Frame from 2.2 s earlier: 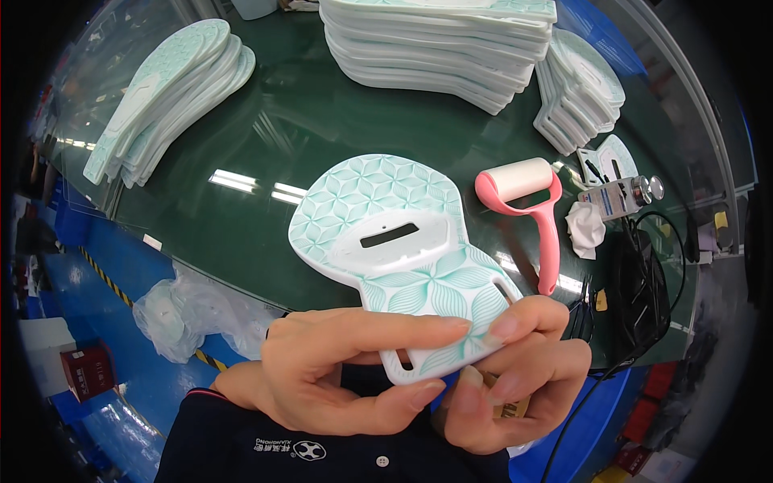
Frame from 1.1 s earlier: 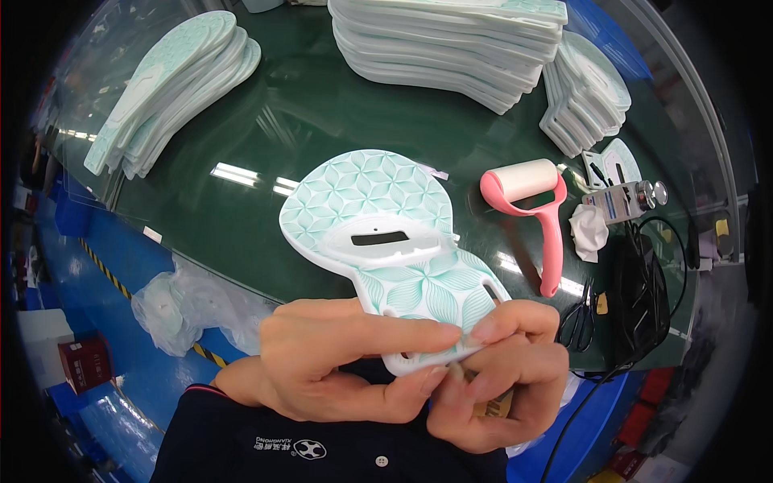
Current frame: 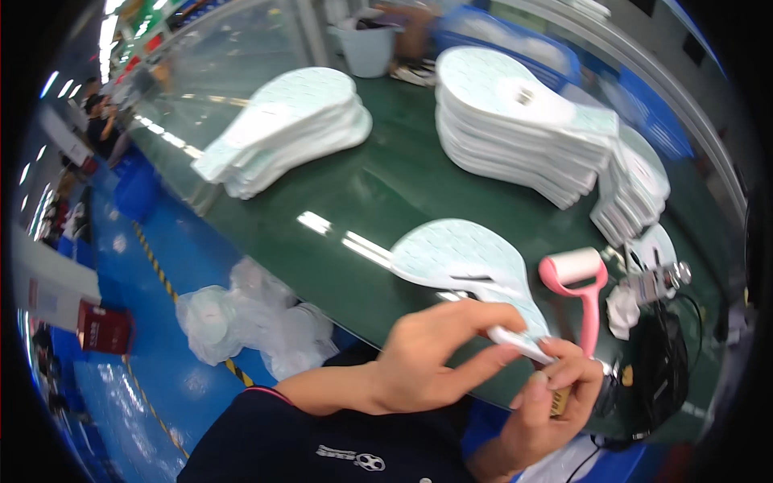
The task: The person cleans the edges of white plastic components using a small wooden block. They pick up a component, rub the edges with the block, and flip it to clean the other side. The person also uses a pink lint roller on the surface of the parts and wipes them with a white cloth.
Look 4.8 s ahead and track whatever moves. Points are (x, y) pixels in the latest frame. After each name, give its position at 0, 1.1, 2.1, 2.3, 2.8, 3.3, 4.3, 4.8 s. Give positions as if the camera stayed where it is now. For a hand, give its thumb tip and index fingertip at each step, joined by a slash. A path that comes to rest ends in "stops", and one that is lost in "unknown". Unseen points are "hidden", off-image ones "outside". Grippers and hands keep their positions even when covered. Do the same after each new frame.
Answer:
white plastic component with teal pattern: (477, 278) (500, 310) (497, 309) (496, 309) stops
small tan and gray sanding block: (558, 402) (546, 425) (547, 418) (546, 415) (552, 415) (548, 410) stops
left hand: (499, 350)/(507, 319) (506, 416)/(520, 365) (511, 403)/(508, 365) (511, 401)/(501, 362) (513, 397)/(503, 360) (506, 403)/(518, 355) (508, 401)/(518, 356) (506, 397)/(503, 356)
right hand: (537, 379)/(556, 374) (510, 400)/(543, 406) (502, 388)/(540, 397) (506, 386)/(539, 394) stops

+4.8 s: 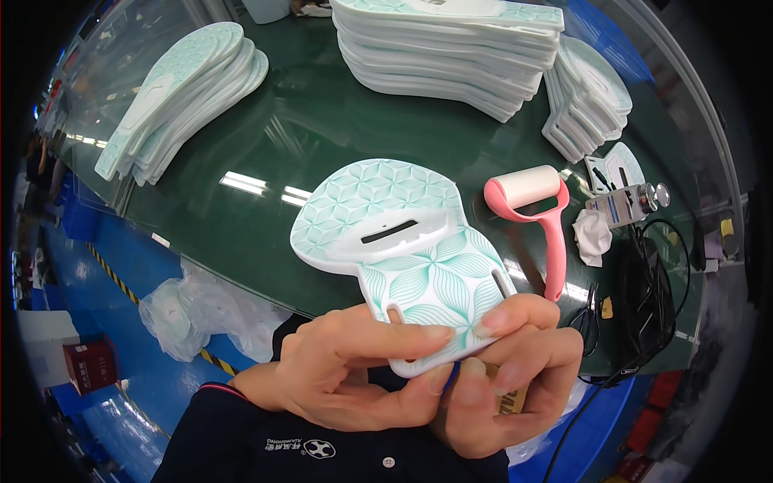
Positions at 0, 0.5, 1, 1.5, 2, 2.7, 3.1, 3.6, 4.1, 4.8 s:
white plastic component with teal pattern: (405, 251) (402, 250) (403, 249) (403, 249) (407, 246) (409, 256) (408, 257) (410, 257) (400, 257) (379, 261)
small tan and gray sanding block: (510, 396) (504, 398) (511, 395) (508, 395) (538, 399) (517, 414) (510, 409) (528, 388) (555, 410) (505, 418)
left hand: (446, 381)/(428, 329) (446, 382)/(429, 330) (442, 377)/(425, 329) (442, 374)/(431, 323) (446, 387)/(449, 328) (441, 385)/(455, 345) (435, 380)/(448, 344) (439, 374)/(439, 341) (446, 381)/(439, 346) (432, 398)/(421, 368)
right hand: (448, 363)/(491, 374) (448, 363)/(486, 373) (448, 365)/(497, 371) (443, 362)/(497, 367) (468, 377)/(538, 370) (466, 381)/(517, 388) (461, 365)/(505, 383) (465, 363)/(522, 359) (540, 380)/(574, 367) (450, 412)/(496, 395)

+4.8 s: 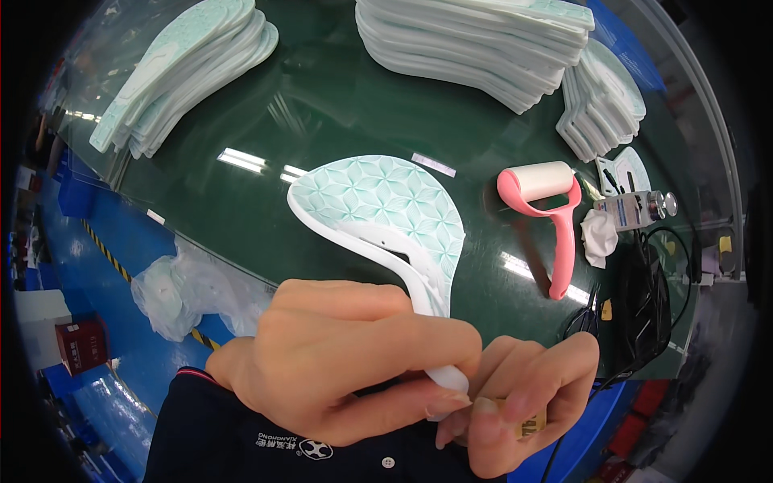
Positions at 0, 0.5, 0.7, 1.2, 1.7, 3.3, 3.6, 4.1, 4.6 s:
white plastic component with teal pattern: (399, 248) (400, 250) (397, 256) (399, 261) (401, 262) (413, 269) (441, 267) stops
small tan and gray sanding block: (529, 424) (522, 426) (519, 427) (511, 433) (514, 430) hidden hidden (521, 454) (513, 446)
left hand: (450, 400)/(440, 367) (448, 394)/(441, 370) (450, 397)/(438, 375) (454, 397)/(448, 371) (455, 400)/(449, 366) (449, 387)/(449, 357) (447, 391)/(469, 346) (460, 411)/(479, 359) (462, 402)/(488, 361)
right hand: (472, 417)/(520, 399) (472, 418)/(521, 390) (468, 421)/(516, 402) (468, 413)/(505, 398) (466, 427)/(505, 398) (538, 403)/(559, 383) (549, 450)/(601, 418) (479, 412)/(508, 406) (508, 379)/(501, 389)

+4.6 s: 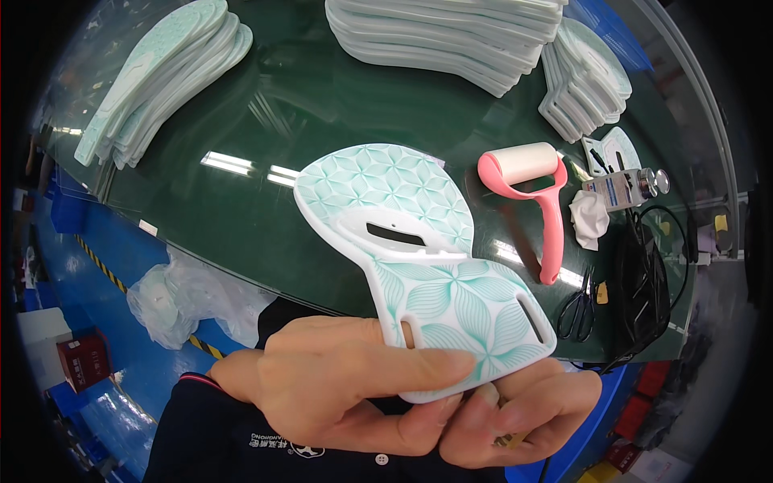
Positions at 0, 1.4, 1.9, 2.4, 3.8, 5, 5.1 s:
white plastic component with teal pattern: (414, 254) (409, 248) (408, 241) (411, 243) (410, 236) (415, 240) (407, 240)
small tan and gray sanding block: (504, 440) (502, 421) (503, 410) (499, 414) (511, 399) (509, 421) (504, 420)
left hand: (443, 395)/(461, 352) (444, 372)/(453, 337) (436, 368)/(446, 333) (443, 365)/(448, 335) (438, 361)/(445, 325) (441, 375)/(450, 335) (439, 371)/(444, 332)
right hand: (494, 370)/(487, 380) (445, 401)/(481, 400) (430, 394)/(485, 388) (440, 373)/(497, 378) (449, 357)/(486, 378) (443, 364)/(506, 379) (442, 367)/(502, 384)

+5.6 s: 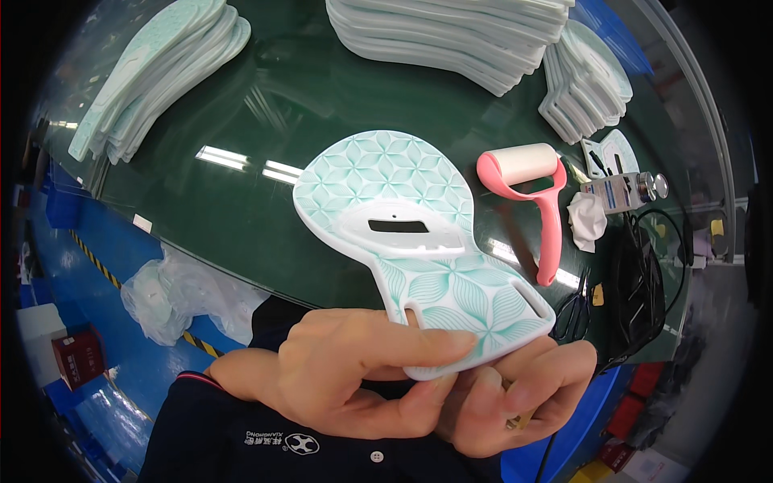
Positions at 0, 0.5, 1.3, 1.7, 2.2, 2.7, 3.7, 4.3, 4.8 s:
white plastic component with teal pattern: (412, 242) (424, 247) (408, 243) (420, 240) (408, 242) (411, 251) (420, 256) (417, 257) (417, 221)
small tan and gray sanding block: (515, 420) (514, 421) (509, 408) (512, 417) (510, 412) (512, 419) (515, 434) (517, 435) (579, 314)
left hand: (447, 374)/(455, 335) (448, 375)/(457, 335) (440, 367)/(442, 327) (445, 366)/(448, 327) (447, 368)/(453, 331) (442, 393)/(462, 385) (415, 401)/(445, 351) (439, 391)/(466, 355) (373, 316)/(371, 271)
right hand: (449, 377)/(500, 401) (456, 376)/(516, 392) (468, 378)/(518, 377) (469, 370)/(515, 379) (478, 367)/(523, 374) (482, 415)/(539, 409) (460, 392)/(532, 386) (478, 387)/(538, 385) (577, 296)/(592, 287)

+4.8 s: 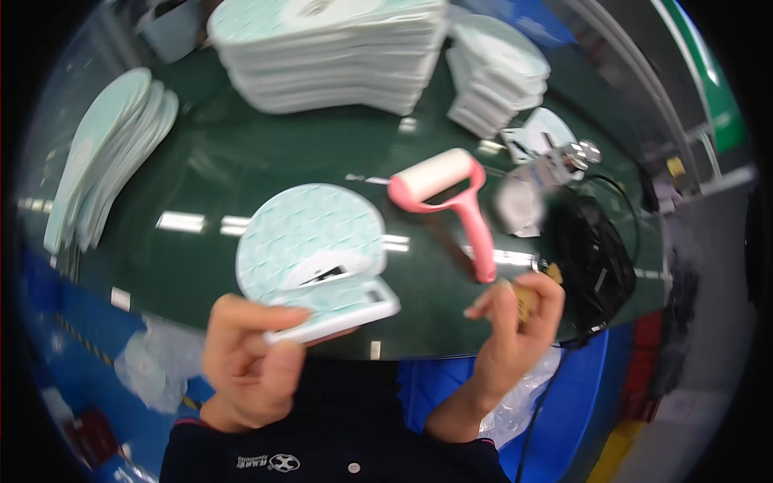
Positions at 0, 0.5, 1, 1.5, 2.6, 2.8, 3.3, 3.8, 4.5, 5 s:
white plastic component with teal pattern: (316, 266) (334, 250) (337, 249) (329, 254) (324, 256) (316, 250) (300, 255) (314, 248) (314, 241) (281, 289)
small tan and gray sanding block: (524, 303) (517, 293) (511, 285) stops
white cloth: (519, 205) (525, 207) (564, 190) (589, 203) (581, 162) (583, 161) (605, 188) (455, 310) (427, 311) (541, 210)
left hand: (296, 348)/(291, 313) (275, 324)/(271, 295) (275, 313)/(279, 288) (285, 329)/(278, 300) (304, 336)/(289, 308) (312, 322)/(311, 303) (322, 330)/(324, 310) (352, 322)/(360, 300) (355, 314)/(359, 293) (318, 373)/(306, 353)
right hand: (506, 291)/(522, 278) (517, 223)/(535, 207) (581, 206)/(584, 199) (599, 179)/(603, 175) (579, 161)/(586, 153) (580, 161)/(586, 151) (595, 180)/(602, 168) (419, 323)/(443, 304) (417, 311)/(436, 295) (542, 213)/(556, 192)

